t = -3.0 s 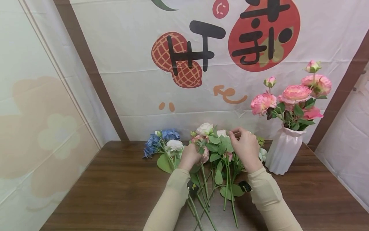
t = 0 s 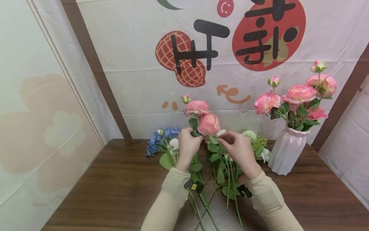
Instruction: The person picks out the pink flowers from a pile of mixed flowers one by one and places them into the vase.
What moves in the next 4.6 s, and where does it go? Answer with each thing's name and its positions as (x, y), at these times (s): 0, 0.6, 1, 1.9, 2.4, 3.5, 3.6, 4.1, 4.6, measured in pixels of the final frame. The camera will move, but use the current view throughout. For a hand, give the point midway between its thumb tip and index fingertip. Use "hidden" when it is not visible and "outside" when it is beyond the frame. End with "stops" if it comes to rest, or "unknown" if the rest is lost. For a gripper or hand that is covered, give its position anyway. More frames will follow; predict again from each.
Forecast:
pink peony stem with two blooms and a bud: (204, 120) (206, 119) (207, 119) (212, 117) (225, 110) (263, 87) (270, 83) (296, 77) (296, 79)
left hand: (194, 136) (201, 134) (203, 133) (207, 129) (193, 132) (147, 142) (144, 143) (130, 148) (122, 151)
right hand: (210, 138) (208, 139) (210, 139) (215, 138) (226, 131) (265, 105) (271, 103) (283, 97) (282, 101)

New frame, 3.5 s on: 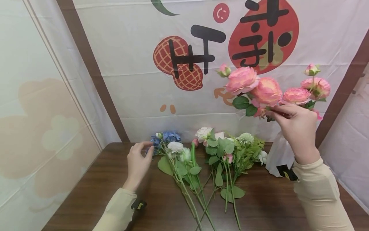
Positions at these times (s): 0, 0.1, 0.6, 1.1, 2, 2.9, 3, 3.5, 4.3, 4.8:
pink peony stem with two blooms and a bud: (258, 90) (266, 87) (290, 80) (291, 83) (296, 90) (286, 103) (287, 105) (287, 107) (287, 110) (286, 111)
left hand: (146, 145) (142, 146) (128, 151) (120, 154) stops
right hand: (261, 108) (266, 106) (278, 100) (278, 104) (283, 113) (284, 119) (284, 120) (282, 121) (283, 123) (284, 120)

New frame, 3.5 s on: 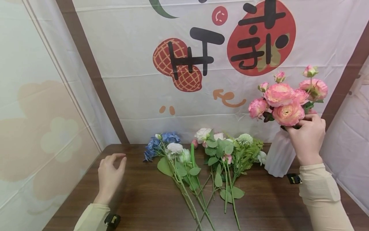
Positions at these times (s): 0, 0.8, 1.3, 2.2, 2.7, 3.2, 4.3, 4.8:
left hand: (117, 157) (117, 157) (117, 157) (117, 156) (119, 155) (123, 151) (148, 137) (164, 134)
right hand: (281, 122) (282, 124) (282, 121) (284, 129) (288, 125) (291, 122) (243, 125) (227, 133)

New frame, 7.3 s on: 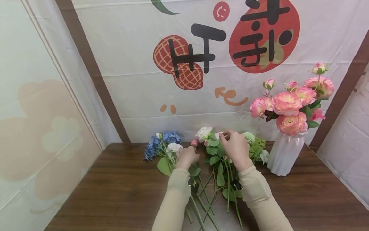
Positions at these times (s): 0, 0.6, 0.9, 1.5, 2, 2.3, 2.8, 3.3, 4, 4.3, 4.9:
pink tulip: (194, 155) (192, 152) (193, 147) (192, 137) (188, 131) (187, 128) (189, 128) (195, 127) (198, 126) (198, 125) (202, 124)
left hand: (189, 156) (186, 151) (186, 149) (183, 138) (182, 131) (181, 127) (182, 122) (188, 122) (190, 121) (189, 121) (193, 121)
right hand: (213, 134) (212, 135) (212, 135) (212, 135) (211, 134) (211, 133) (211, 132) (207, 130) (202, 134) (202, 134) (207, 131)

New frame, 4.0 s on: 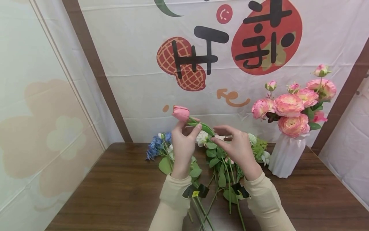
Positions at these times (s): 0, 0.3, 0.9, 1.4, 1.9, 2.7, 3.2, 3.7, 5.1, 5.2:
pink tulip: (201, 126) (201, 125) (204, 124) (209, 121) (226, 117) (284, 97) (301, 84) (298, 82) (309, 91) (310, 92)
left hand: (192, 122) (191, 121) (195, 122) (192, 119) (183, 131) (161, 139) (151, 144) (141, 148) (131, 152) (131, 152)
right hand: (204, 134) (204, 134) (209, 132) (214, 129) (232, 124) (288, 105) (303, 93) (300, 88) (306, 98) (306, 100)

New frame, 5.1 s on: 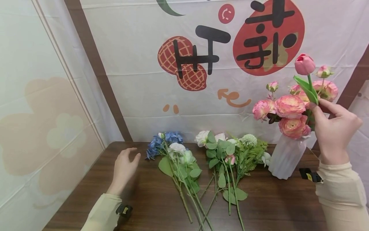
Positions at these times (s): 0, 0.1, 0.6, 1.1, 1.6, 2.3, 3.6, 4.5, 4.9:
pink tulip: (311, 92) (312, 94) (315, 103) (316, 106) (314, 107) (314, 113) (316, 118) stops
left hand: (130, 151) (130, 151) (130, 152) (126, 154) (124, 154) unknown
right hand: (307, 99) (308, 102) (309, 110) (308, 113) (308, 102) (313, 107) (314, 121) (312, 122) (321, 115)

